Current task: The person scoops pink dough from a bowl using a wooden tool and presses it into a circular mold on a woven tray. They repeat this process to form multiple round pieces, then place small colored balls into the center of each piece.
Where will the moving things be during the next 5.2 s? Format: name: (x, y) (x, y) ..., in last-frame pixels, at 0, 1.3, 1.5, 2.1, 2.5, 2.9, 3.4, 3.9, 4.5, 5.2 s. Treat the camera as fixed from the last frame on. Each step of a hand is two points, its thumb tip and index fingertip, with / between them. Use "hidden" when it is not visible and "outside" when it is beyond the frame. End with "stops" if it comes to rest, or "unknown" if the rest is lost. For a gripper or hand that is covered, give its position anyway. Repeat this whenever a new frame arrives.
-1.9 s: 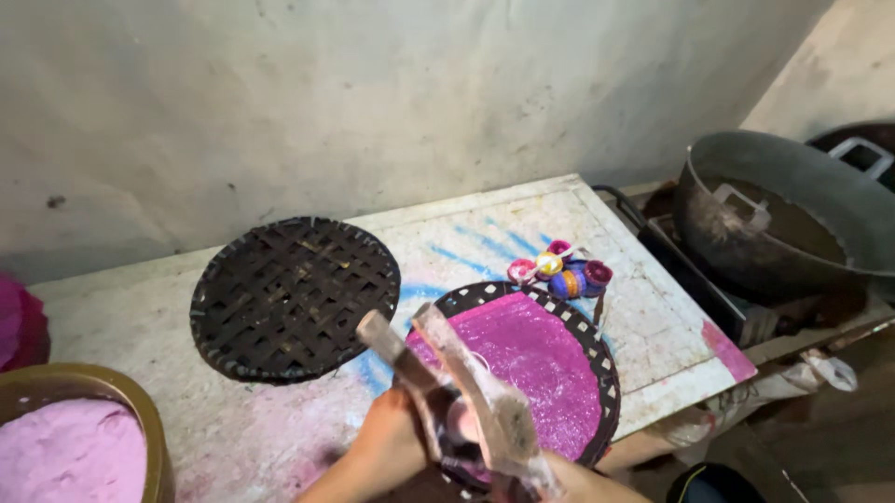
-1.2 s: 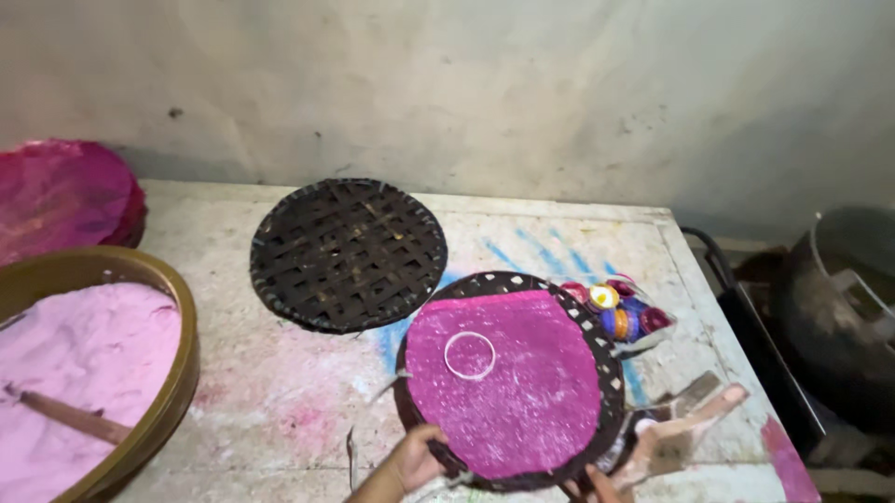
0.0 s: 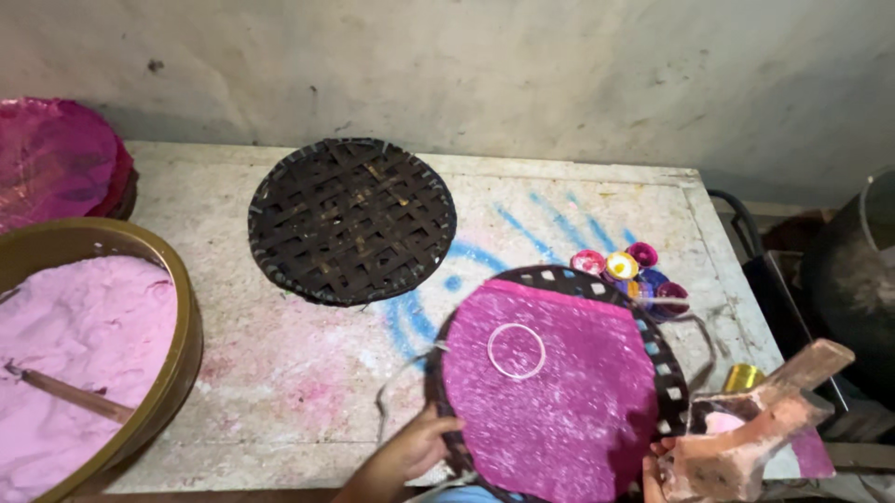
wooden dough press with brass nozzle: (734, 436) (704, 408) (692, 389) (624, 352) (630, 339) (635, 349) (677, 359) (613, 320) (501, 321) (574, 323)
woven tray with pink liner and string handles: (557, 387) (498, 316) (492, 311) (488, 299) (488, 298) (483, 319) (481, 318) (481, 318) (481, 318) (476, 325)
white ring mold: (516, 351) (516, 351) (516, 351) (516, 351) (516, 351) (516, 351) (516, 351) (425, 280) (408, 318) (408, 318)
left hand: (463, 417)/(469, 387) (422, 339)/(425, 326) (421, 336)/(425, 324) (415, 311)/(432, 307) (407, 286)/(429, 282) (400, 317)/(424, 311) (382, 344)/(367, 332) (429, 295)/(418, 290) (419, 277)/(417, 260) (390, 312)/(374, 291)
right hand: (660, 427)/(677, 417) (629, 409)/(671, 397) (624, 396)/(670, 383) (560, 382)/(596, 339) (571, 368)/(600, 336) (565, 377)/(610, 323) (619, 381)/(672, 348) (587, 396)/(578, 354) (566, 354)/(525, 382) (615, 385)/(555, 368)

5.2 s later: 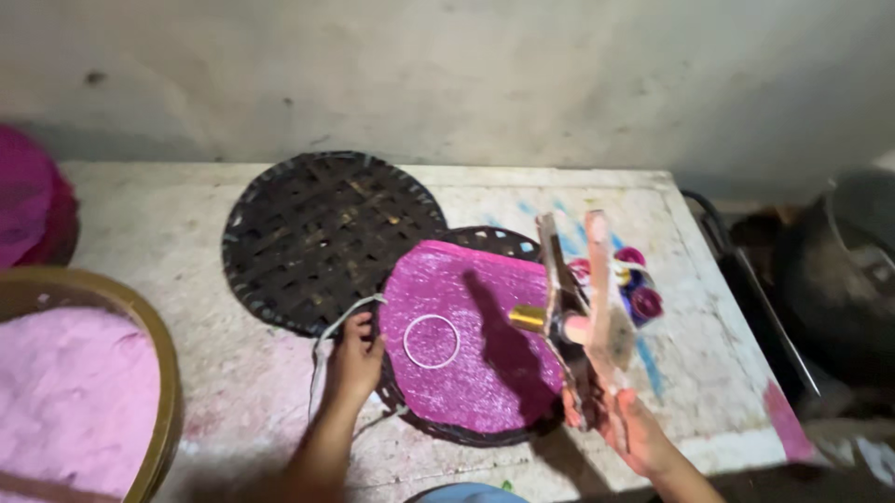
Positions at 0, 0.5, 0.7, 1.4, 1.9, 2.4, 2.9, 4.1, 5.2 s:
wooden dough press with brass nozzle: (585, 328) (535, 332) (497, 360) (428, 325) (440, 305) (439, 325) (436, 303) (582, 308) (436, 276)
white ring mold: (431, 341) (431, 341) (431, 341) (431, 341) (431, 341) (431, 341) (431, 341) (426, 294) (420, 292)
left hand: (387, 331)/(367, 309) (375, 286)/(395, 259) (349, 286)/(429, 240) (314, 296)/(326, 292) (337, 266)/(348, 267) (335, 290)/(351, 286) (328, 271)/(346, 273) (418, 303)/(413, 265) (346, 248)/(357, 263)
right hand: (635, 388)/(567, 373) (602, 385)/(542, 390) (564, 361)/(533, 417) (472, 322)/(509, 363) (482, 310)/(517, 337) (481, 323)/(519, 359) (476, 309)/(498, 328) (624, 360)/(575, 346) (468, 273)/(490, 290)

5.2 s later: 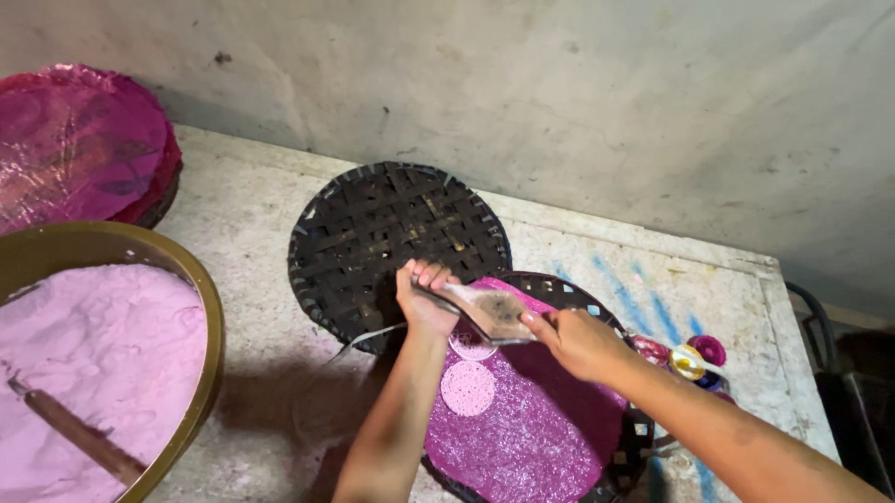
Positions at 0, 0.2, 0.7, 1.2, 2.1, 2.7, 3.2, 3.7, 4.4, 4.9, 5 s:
wooden dough press with brass nozzle: (489, 310) (482, 296) (503, 296) (453, 478) (4, 400) outside outside outside (42, 349) (58, 327) (71, 317)
wooden-handled spatula: (81, 435) (81, 435) (81, 435) (81, 435) (81, 435) (179, 345) (132, 350) (149, 341) (84, 323) (156, 338) (136, 373)
left hand: (407, 258)/(414, 275) (403, 242)/(409, 258) (419, 244)/(433, 254) outside/(438, 484) (28, 453)/(52, 404) outside outside (13, 390)/outside (82, 355)/(42, 329) (109, 337)/(43, 296) (104, 331)/(44, 297)
right hand: (524, 318)/(542, 340) (515, 309)/(531, 325) (543, 304)/(558, 321) outside/(558, 432) (158, 324)/(125, 286) (224, 353)/(221, 332) (168, 358)/(171, 349) (208, 333)/(197, 336) (200, 333)/(163, 307) (207, 350)/(181, 321) (182, 374)/(159, 340)

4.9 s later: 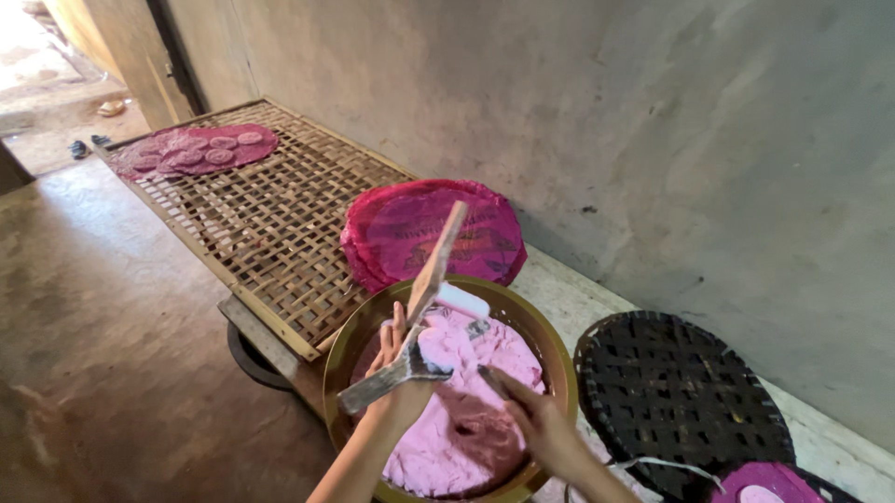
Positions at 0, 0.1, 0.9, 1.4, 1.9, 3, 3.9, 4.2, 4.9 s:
wooden dough press with brass nozzle: (413, 340) (415, 335) (437, 390) (433, 389) (429, 396) (366, 292) outside outside outside
wooden-handled spatula: (494, 381) (482, 402) (552, 394) (554, 391) (551, 403) (484, 408) (459, 402) stops
left hand: (431, 361)/(419, 316) (424, 355)/(411, 316) (452, 397)/(449, 391) (446, 413)/(445, 383) (438, 403)/(442, 377) (394, 321)/(383, 302) outside outside (729, 402)/(755, 411)
right hand: (506, 407)/(492, 374) (493, 417)/(481, 382) (486, 422)/(482, 410) (482, 415)/(482, 405) (477, 423)/(478, 413) (484, 418)/(471, 377) outside outside outside

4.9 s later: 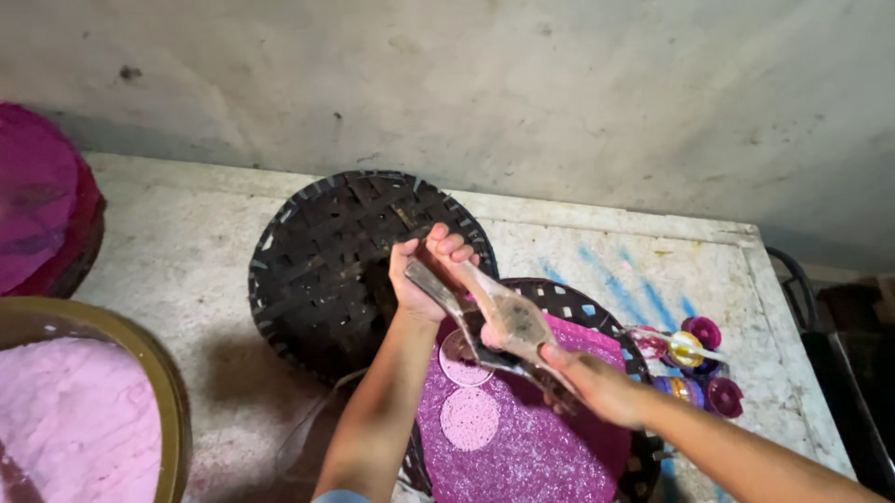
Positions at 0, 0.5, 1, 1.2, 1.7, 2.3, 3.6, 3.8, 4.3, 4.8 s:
wooden dough press with brass nozzle: (496, 321) (504, 320) (557, 317) (594, 342) (696, 421) (705, 471) (686, 439) (575, 415) (473, 386) (476, 383)
white ring mold: (467, 358) (467, 358) (467, 351) (469, 350) (495, 419) (482, 473) (446, 396) (451, 416) stops
left hand: (411, 243)/(434, 239) (422, 230)/(463, 233) (439, 358)/(447, 327) (468, 363)/(450, 311) (491, 436)/(477, 356) (474, 483)/(447, 416) (458, 424)/(426, 349) (438, 389)/(440, 327) (344, 328)/(366, 329) (366, 327)/(379, 329)
right hand: (552, 348)/(550, 402) (556, 344)/(546, 386) (597, 363)/(554, 368) (632, 402)/(568, 378) outside/(641, 433) outside/(644, 477) outside/(657, 441) (643, 471)/(575, 451) (528, 388)/(547, 436) (522, 396)/(561, 429)

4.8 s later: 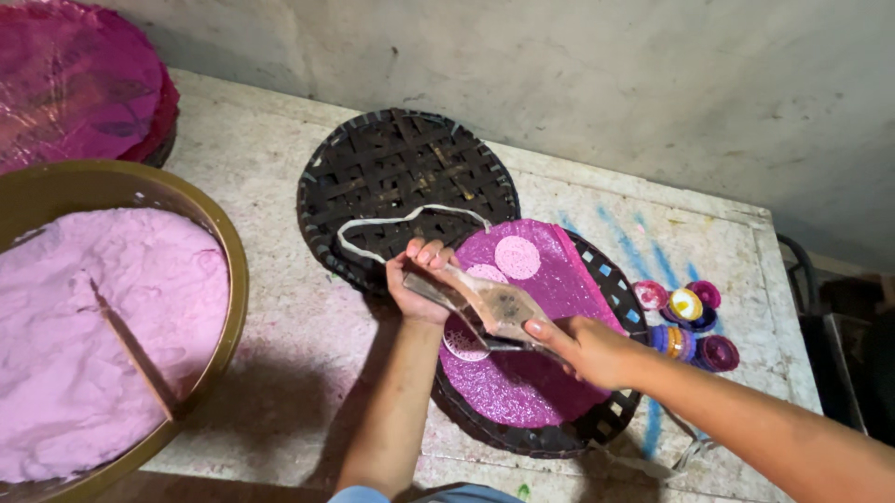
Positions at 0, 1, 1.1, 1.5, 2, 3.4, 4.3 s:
wooden dough press with brass nozzle: (492, 310) (480, 298) (477, 291) (553, 298) (663, 369) (536, 310) (567, 267)
white ring mold: (468, 334) (468, 334) (468, 334) (466, 329) (518, 331) (522, 325) (522, 325)
left hand: (398, 249)/(410, 251) (385, 227)/(405, 235) (382, 223)/(403, 231) (465, 334)/(451, 281) (513, 362)/(502, 295) (449, 238)/(463, 258) (522, 278)/(539, 257)
right hand: (532, 326)/(563, 365) (519, 314)/(529, 342) (517, 313)/(526, 331) (597, 364)/(558, 350) (686, 442)/(620, 405) (571, 325)/(589, 356) (607, 312)/(619, 308)

